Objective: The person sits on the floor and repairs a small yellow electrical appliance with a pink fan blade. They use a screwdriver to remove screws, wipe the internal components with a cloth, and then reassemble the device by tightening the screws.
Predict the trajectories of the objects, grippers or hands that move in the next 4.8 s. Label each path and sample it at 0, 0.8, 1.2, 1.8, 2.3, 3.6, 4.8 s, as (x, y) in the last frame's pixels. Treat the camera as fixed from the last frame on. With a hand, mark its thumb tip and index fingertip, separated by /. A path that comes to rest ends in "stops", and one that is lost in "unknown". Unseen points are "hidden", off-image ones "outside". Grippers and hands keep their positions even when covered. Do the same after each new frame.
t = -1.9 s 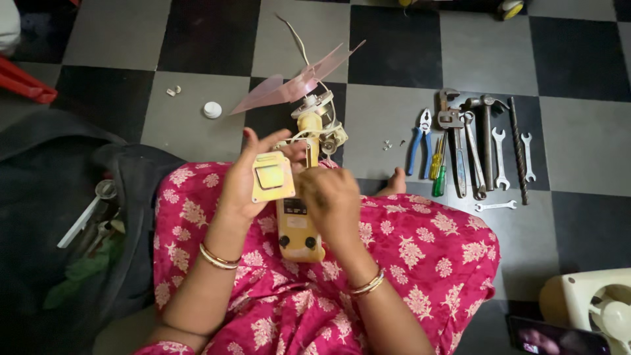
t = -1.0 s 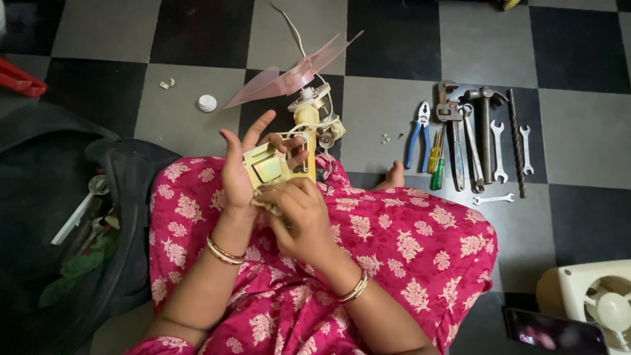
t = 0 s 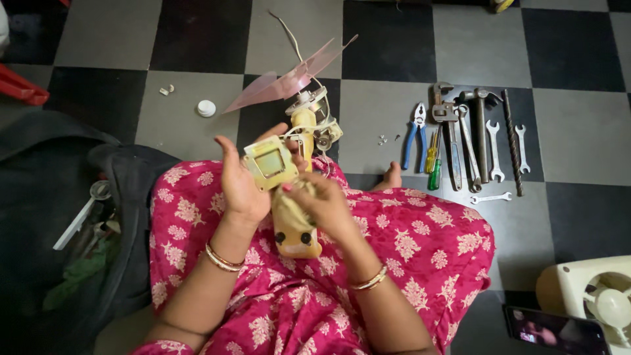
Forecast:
square metal cover plate: (270, 163) (278, 170) (277, 163) (274, 164) (278, 169) (270, 165) (281, 171)
beige wiping cloth: (290, 205) (281, 186) (274, 177) (300, 162) (280, 185) (295, 174) (292, 170)
left hand: (215, 135)/(284, 124) (262, 145)/(303, 147) (238, 146)/(285, 146) (242, 140)/(289, 146) (246, 143)/(296, 158) (235, 144)/(282, 134) (254, 145)/(320, 155)
right hand: (292, 185)/(290, 180) (284, 195)/(275, 170) (276, 209)/(265, 184) (302, 188)/(286, 170) (286, 211)/(273, 188) (282, 206)/(278, 179) (286, 201)/(274, 173)

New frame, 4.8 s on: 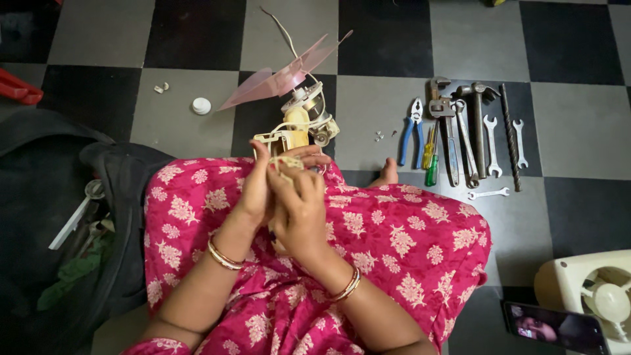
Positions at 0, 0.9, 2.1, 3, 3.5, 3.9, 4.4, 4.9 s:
yellow fan with pink blades: (297, 133) (283, 151) (316, 127) (313, 125) (319, 157) (309, 137) (316, 158) (315, 159)
square metal cover plate: (277, 166) (248, 165) (277, 192) (275, 193) (281, 199) (278, 201) (278, 197) (274, 198)
beige wiping cloth: (289, 165) hidden (320, 138) (313, 143) (363, 145) (324, 142) (339, 182) (303, 185)
left hand: (249, 139)/(318, 148) (241, 127)/(266, 149) (291, 154)/(306, 151) (287, 157)/(302, 153) (297, 166)/(307, 147) (296, 167)/(305, 142) (296, 164)/(304, 141) (293, 163)/(305, 142)
right hand: (283, 196)/(270, 168) (305, 189)/(294, 171) (297, 165)/(302, 132) (295, 178)/(287, 152) (357, 170)/(338, 150) (322, 178)/(305, 159) (331, 215)/(322, 185) (293, 218)/(284, 191)

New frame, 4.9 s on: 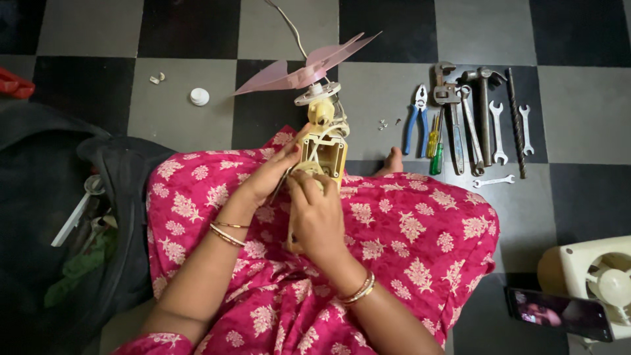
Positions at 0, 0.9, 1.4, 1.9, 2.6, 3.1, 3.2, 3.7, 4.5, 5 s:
yellow fan with pink blades: (321, 144) (321, 116) (318, 143) (320, 144) (323, 145) (323, 147) (324, 147) (322, 151) (318, 159) (323, 140)
square metal cover plate: (280, 184) (276, 183) (275, 185) (277, 185) (279, 192) (281, 189) (279, 189) (279, 195) (292, 200) (283, 195)
beige wiping cloth: (310, 171) (331, 135) (311, 179) (321, 184) (333, 176) (313, 234) (312, 238) (326, 180) (326, 132) (356, 165)
left hand: (299, 148)/(310, 128) (273, 135)/(310, 130) (275, 136)/(308, 126) (278, 135)/(306, 126) (303, 149)/(310, 128) (302, 148)/(310, 129) (301, 147)/(308, 129) (290, 142)/(308, 128) (322, 169)/(313, 134) (315, 158)/(306, 124)
right hand: (300, 204)/(291, 176) (303, 158)/(304, 127) (318, 207)/(304, 177) (303, 204)/(306, 173) (324, 194)/(311, 166) (305, 254)/(298, 230) (309, 259)/(300, 235) (322, 206)/(314, 181) (331, 153)/(317, 139) (366, 170)/(359, 152)

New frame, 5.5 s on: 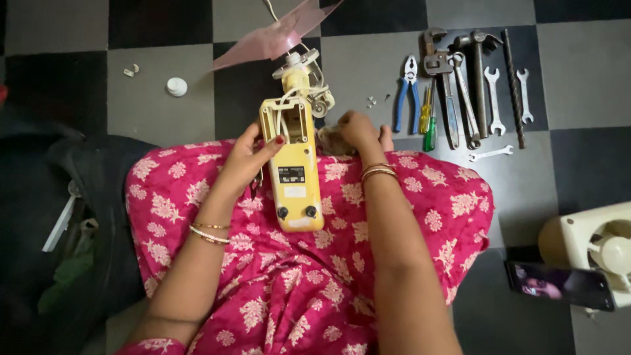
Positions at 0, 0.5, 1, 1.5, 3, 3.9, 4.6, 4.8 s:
square metal cover plate: (258, 180) (222, 149) (338, 64) (377, 82) (360, 71) stops
beige wiping cloth: (334, 142) (344, 133) stops
yellow-handled screwdriver: (425, 113) (425, 113) (425, 113) (425, 113) (363, 91) (305, 147) stops
left hand: (281, 140)/(279, 121) (201, 105)/(225, 108) (239, 121)/(219, 100) (297, 165)/(302, 146) stops
right hand: (335, 127)/(342, 121) (354, 91)/(354, 93) (348, 87)/(345, 82) (392, 81)/(388, 79) (378, 80)/(380, 77) (296, 149)/(296, 136) stops

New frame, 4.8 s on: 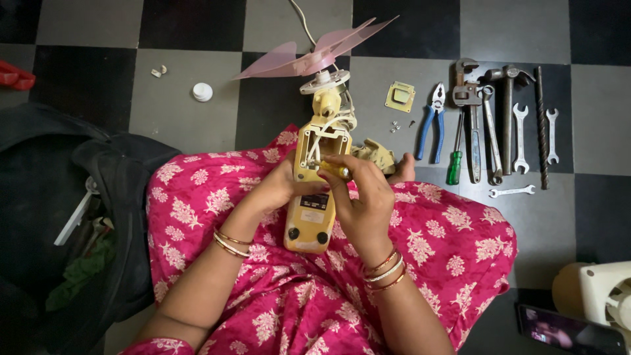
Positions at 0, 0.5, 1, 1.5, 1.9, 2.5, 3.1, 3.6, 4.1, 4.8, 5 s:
yellow-handled screwdriver: (336, 170) (333, 172) (324, 173) (322, 172) (333, 171) (338, 174) hidden hidden hidden hidden hidden
right hand: (327, 172)/(334, 159) (321, 174)/(330, 160) (317, 177)/(331, 165) (311, 172)/(322, 161) (331, 174)/(340, 164) (330, 172)/(330, 179) (335, 183)/(349, 192) (332, 190)/(334, 183) (329, 180)/(346, 170) (318, 187)/(316, 163) (310, 170)/(328, 154)

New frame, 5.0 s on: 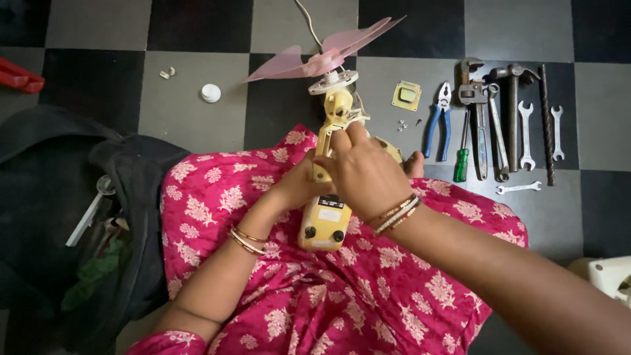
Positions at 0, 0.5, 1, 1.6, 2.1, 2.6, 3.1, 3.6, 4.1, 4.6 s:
yellow-handled screwdriver: hidden (349, 177) (352, 176) (355, 180) (341, 169) (344, 168) (349, 168) (354, 168) (359, 169) (363, 169)
left hand: (338, 188)/(336, 165) (343, 184)/(339, 151) (342, 183)/(343, 158) (340, 181)/(341, 154) (338, 185)/(343, 156) (339, 175)/(344, 153) (340, 184)/(343, 156) (337, 184)/(341, 153) (335, 183)/(335, 152) (341, 184)/(343, 164)
right hand: (321, 166)/(339, 150) (358, 187)/(362, 175) (359, 188)/(364, 176) (350, 188)/(365, 175) (349, 190)/(341, 166) (339, 191)/(327, 175) (329, 170)/(333, 150) (340, 175)/(328, 158) (332, 176)/(336, 162) (357, 155)/(347, 152)

